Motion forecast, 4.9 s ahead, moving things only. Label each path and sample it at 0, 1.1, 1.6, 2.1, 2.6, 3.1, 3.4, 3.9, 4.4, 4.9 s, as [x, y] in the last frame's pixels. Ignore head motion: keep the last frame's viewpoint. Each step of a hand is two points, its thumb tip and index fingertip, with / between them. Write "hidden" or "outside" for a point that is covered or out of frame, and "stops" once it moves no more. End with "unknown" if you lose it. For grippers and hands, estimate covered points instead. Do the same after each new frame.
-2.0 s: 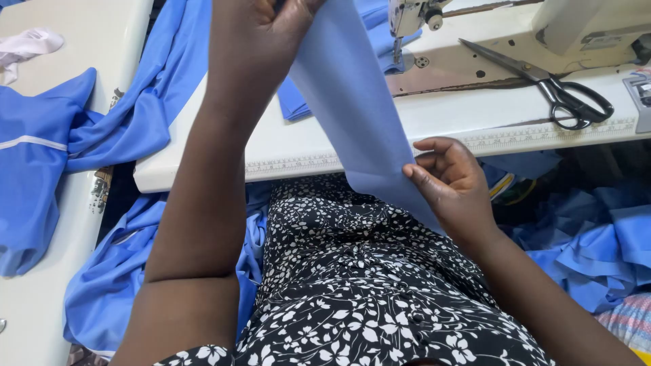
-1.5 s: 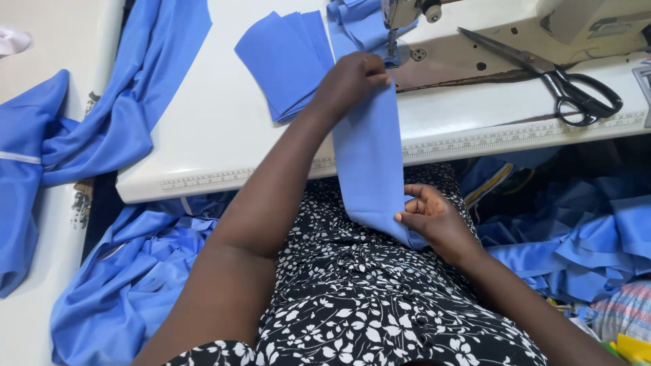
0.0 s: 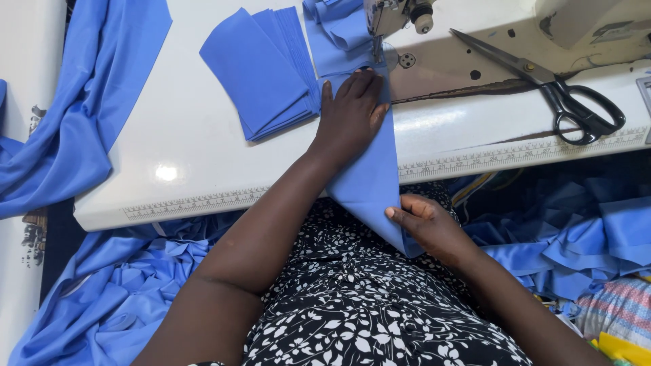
blue fabric strip: [370, 163] [369, 150] [367, 133] [373, 150] [365, 167] [357, 174] [359, 172] [361, 156] [357, 110] [362, 71]
left hand: [389, 104]/[381, 80] [370, 89]/[371, 55] [358, 37]/[365, 18] [355, 154]/[353, 130] [370, 246]/[363, 235] [357, 245]/[351, 240] [355, 243]/[348, 240] [384, 209]/[386, 198] [382, 160]/[383, 138] [373, 97]/[369, 67]
right hand: [386, 211]/[382, 219] [390, 199]/[388, 208] [398, 182]/[385, 183] [387, 220]/[393, 206] [392, 238]/[390, 212] [409, 269]/[390, 249] [404, 265]/[391, 257] [400, 254]/[392, 247] [390, 192]/[389, 192] [398, 142]/[383, 129]

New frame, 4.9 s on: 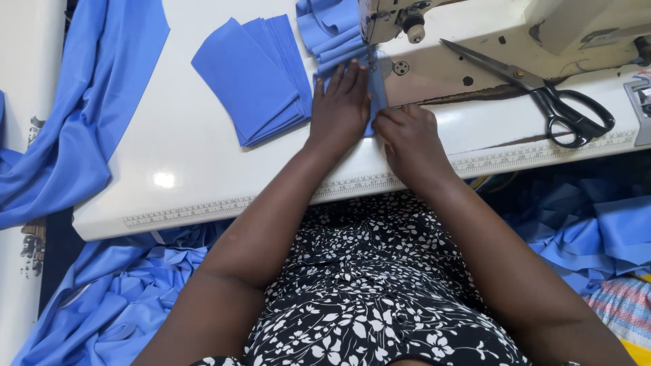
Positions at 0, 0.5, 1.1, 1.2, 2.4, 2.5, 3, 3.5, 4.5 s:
blue fabric strip: [356, 73] [342, 36] [333, 53] stops
blue fabric strip: [241, 78] [241, 78] [241, 78] [234, 70] [373, 266] [374, 264] [360, 255] [366, 257] [371, 260]
left hand: [368, 98]/[363, 69] [349, 54]/[352, 66] [310, 105]/[309, 105] [284, 112]/[273, 99] [375, 255]/[364, 242] [368, 250]/[361, 242] [348, 258]/[354, 251] [352, 265]/[355, 261] [360, 269]/[362, 261]
right hand: [393, 142]/[378, 130] [393, 107]/[371, 95] [389, 133]/[381, 123] [389, 132]/[383, 124] [375, 238]/[355, 193] [369, 249]/[347, 205] [362, 273]/[358, 239] [364, 260]/[361, 252] [377, 265]/[375, 256]

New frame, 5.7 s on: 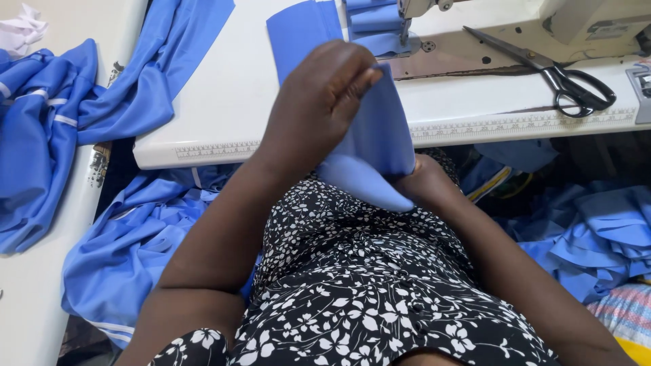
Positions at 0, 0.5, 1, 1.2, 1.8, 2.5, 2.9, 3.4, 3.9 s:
blue fabric strip: [374, 137] [341, 88] [341, 85] [331, 86] [341, 100] [352, 122] [384, 141] [390, 131] [392, 129]
left hand: [376, 72]/[369, 78] outside/[291, 17] outside outside outside [332, 23]/[323, 19] [389, 67]/[392, 66] [402, 64]/[406, 63] [403, 62]/[411, 56]
right hand: [391, 186]/[390, 181] [384, 164]/[385, 140] [370, 143]/[377, 137] [368, 151]/[368, 148] [407, 182]/[412, 185] [401, 198]/[412, 183] [405, 207]/[403, 199] [406, 198]/[406, 192] [405, 194]/[401, 188]

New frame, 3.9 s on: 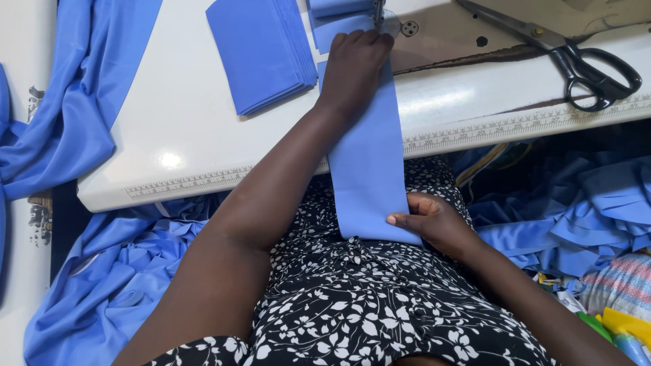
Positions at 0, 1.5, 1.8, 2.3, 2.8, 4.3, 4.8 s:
blue fabric strip: [369, 144] [370, 124] [366, 113] [366, 117] [367, 156] [351, 162] [359, 148]
left hand: [376, 58]/[385, 50] [366, 49]/[375, 23] [351, 25]/[365, 5] [340, 139]/[343, 129] [368, 230]/[362, 219] [342, 242]/[338, 239] [338, 199]/[331, 182]
right hand: [390, 220]/[385, 210] [393, 191]/[387, 184] [391, 172]/[389, 175] [387, 211]/[389, 194] [395, 233]/[395, 199] [403, 255]/[381, 238] [412, 246]/[398, 236]

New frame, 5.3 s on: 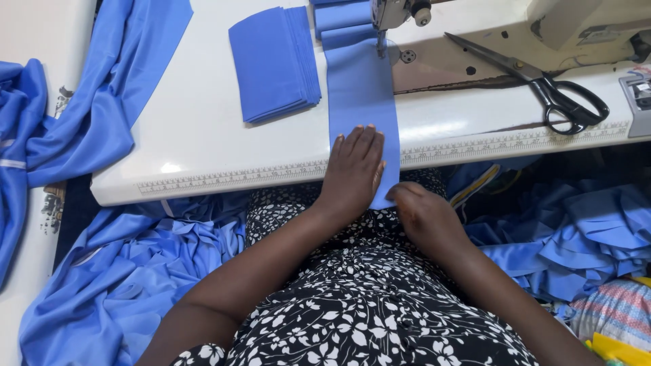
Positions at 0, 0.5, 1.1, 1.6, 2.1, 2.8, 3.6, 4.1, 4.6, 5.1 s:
blue fabric strip: [362, 110] [368, 75] [360, 27] [352, 15] [343, 51] stops
blue fabric strip: [267, 64] [267, 64] [267, 64] [267, 64] [267, 64] [262, 58] [381, 219] [366, 212] [374, 222] [363, 213]
left hand: [383, 163]/[381, 136] [380, 102]/[373, 75] [368, 34]/[368, 44] [358, 31]/[357, 37] [292, 96]/[289, 90] [287, 96]/[287, 95] [390, 244]/[388, 239] [367, 210]/[365, 209] [366, 215]/[368, 211] [358, 212]/[363, 206]
right hand: [397, 201]/[389, 196] [392, 137]/[388, 140] [399, 92]/[380, 78] [396, 88]/[382, 71] [396, 117]/[391, 110] [396, 116]/[389, 112] [388, 189]/[387, 171] [366, 222]/[361, 193] [378, 214]/[377, 202] [365, 223]/[359, 205]

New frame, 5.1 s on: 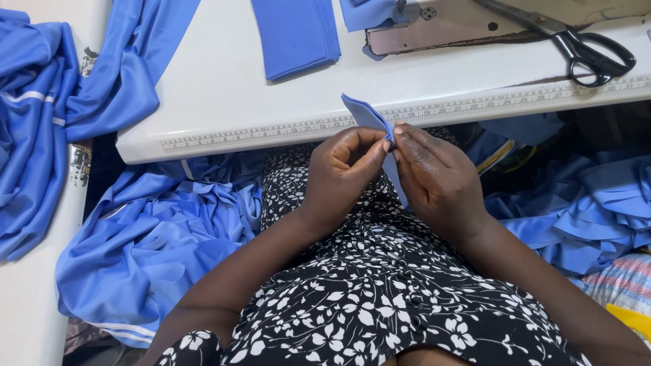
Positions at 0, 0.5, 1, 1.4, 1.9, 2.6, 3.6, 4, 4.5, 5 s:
blue fabric strip: [389, 150] [392, 155] [400, 131] [393, 165] [399, 171] [405, 158] [368, 76] [388, 115] [392, 102] [399, 106]
left hand: [387, 141]/[391, 138] [386, 139]/[390, 138] [354, 127]/[356, 127] [396, 139]/[399, 135] [393, 135]/[394, 128] [422, 100]/[424, 83] outside [400, 27]/[391, 34] [409, 31]/[404, 17] [417, 58]/[411, 40]
right hand: [393, 151]/[389, 131] [395, 151]/[394, 130] [483, 108]/[483, 94] [400, 141]/[404, 121] [400, 140]/[401, 124] [437, 94]/[426, 97] [405, 155]/[403, 134] [415, 154]/[413, 128] [417, 146]/[424, 107] [414, 136]/[410, 113]

